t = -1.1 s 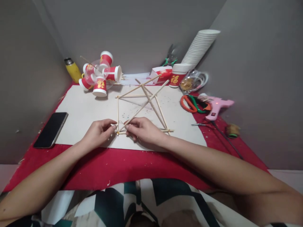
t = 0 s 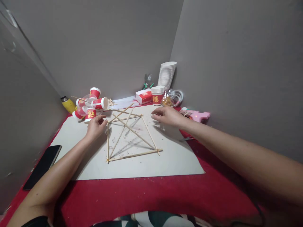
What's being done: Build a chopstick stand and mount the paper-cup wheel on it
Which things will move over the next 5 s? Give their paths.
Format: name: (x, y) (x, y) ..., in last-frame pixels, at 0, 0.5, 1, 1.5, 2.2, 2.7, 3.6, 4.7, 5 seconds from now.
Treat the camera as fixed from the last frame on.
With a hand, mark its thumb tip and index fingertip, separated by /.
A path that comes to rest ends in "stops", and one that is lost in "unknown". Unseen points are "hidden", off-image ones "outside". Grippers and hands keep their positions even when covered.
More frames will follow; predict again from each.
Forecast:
wooden chopstick stand: (129, 131) (130, 132) (131, 131) (132, 130) (133, 129) (127, 137) (130, 131) (135, 130) (132, 129)
left hand: (107, 121)/(107, 118) (109, 122)/(109, 119) (110, 125)/(112, 123) (111, 124)/(113, 124) stops
right hand: (154, 116)/(151, 116) (143, 117)/(141, 116) (142, 117)/(142, 118) (141, 117)/(142, 119) (138, 125)/(137, 128) (142, 144)/(140, 147) (150, 119)/(150, 121) (141, 117)/(141, 119) (140, 116)/(141, 117)

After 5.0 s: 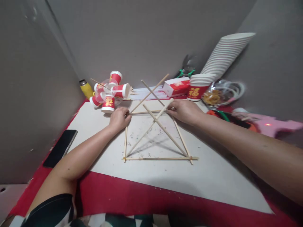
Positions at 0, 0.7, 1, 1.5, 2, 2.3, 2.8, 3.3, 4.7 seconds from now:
wooden chopstick stand: (154, 124) (156, 123) (158, 123) (150, 122) (150, 123) (150, 124) (150, 125) (151, 124) (148, 124)
left hand: (129, 116)/(129, 117) (130, 115)/(130, 115) (131, 115)/(130, 114) (128, 114)/(129, 113) (128, 114)/(128, 113) (129, 114)/(128, 112) (127, 115)/(128, 116) (128, 114)/(128, 115) (142, 119)/(144, 119)

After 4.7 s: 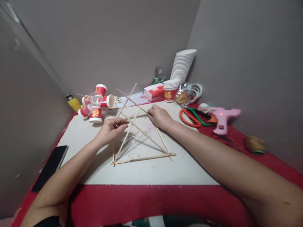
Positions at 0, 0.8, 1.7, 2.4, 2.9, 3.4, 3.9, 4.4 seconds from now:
wooden chopstick stand: (134, 128) (137, 134) (138, 133) (136, 129) (134, 128) (135, 131) stops
left hand: (127, 125)/(129, 125) (135, 145)/(144, 136) (145, 159)/(150, 149) (126, 135)/(134, 130) (136, 135)/(138, 135) (144, 148)/(147, 146) (168, 159)/(172, 153) (165, 156)/(173, 153)
right hand: (148, 114)/(148, 116) (149, 113)/(148, 115) (150, 112)/(148, 113) (150, 112)/(149, 114) (150, 112)/(148, 113) (152, 110)/(149, 111) (153, 110)/(149, 111) (151, 112)/(148, 108)

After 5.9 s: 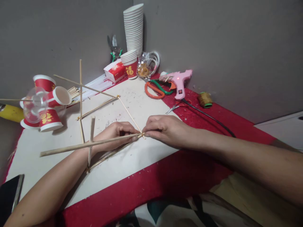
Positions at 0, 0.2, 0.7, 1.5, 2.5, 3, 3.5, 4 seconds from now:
pink hot glue gun: (179, 79) (179, 79) (179, 79) (179, 79) (179, 79) (176, 79) outside (207, 60)
left hand: (140, 137)/(142, 137) (141, 138)/(143, 138) (143, 139)/(144, 140) (134, 137)/(135, 129) (126, 124)/(126, 124) (126, 127)/(127, 126) (125, 127)/(127, 127) (126, 129)/(128, 128)
right hand: (145, 132)/(142, 135) (144, 132)/(142, 135) (145, 132)/(145, 137) (146, 133)/(142, 134) (191, 88)/(191, 91) (174, 91)/(182, 84) (217, 55)/(253, 36) (203, 66)/(193, 72)

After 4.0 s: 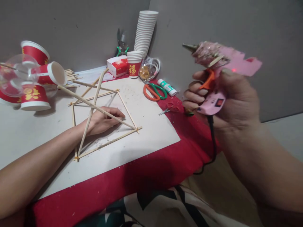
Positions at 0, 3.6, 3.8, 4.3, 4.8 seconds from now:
pink hot glue gun: (223, 64) (169, 110) (169, 107) (157, 113) (156, 111)
left hand: (124, 122)/(124, 121) (129, 130)/(131, 128) (129, 129)/(131, 127) (129, 129)/(131, 128) (130, 130)/(132, 130)
right hand: (212, 72)/(197, 78) (159, 124)/(145, 121) (160, 114)/(157, 110) (159, 122)/(155, 124) (139, 127)/(142, 131)

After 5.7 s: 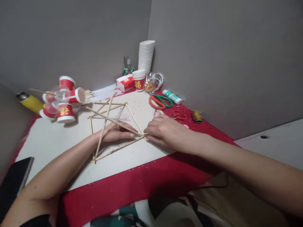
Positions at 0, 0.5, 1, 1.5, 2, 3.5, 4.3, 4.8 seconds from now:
wooden chopstick stand: (110, 123) (110, 126) (109, 125) (113, 128) (111, 126) (112, 125) (113, 131) (110, 130)
left hand: (137, 138)/(139, 135) (130, 130)/(130, 127) (118, 122)/(117, 117) (111, 108)/(108, 101) (109, 105)/(105, 99) (97, 166)/(100, 156) (103, 165)/(106, 161) (100, 166)/(106, 161)
right hand: (147, 136)/(149, 138) (128, 130)/(123, 126) (124, 130)/(122, 130) (129, 137)/(129, 139) (131, 140)/(132, 142) (135, 140)/(138, 141) (102, 161)/(102, 156) (101, 153)/(106, 160)

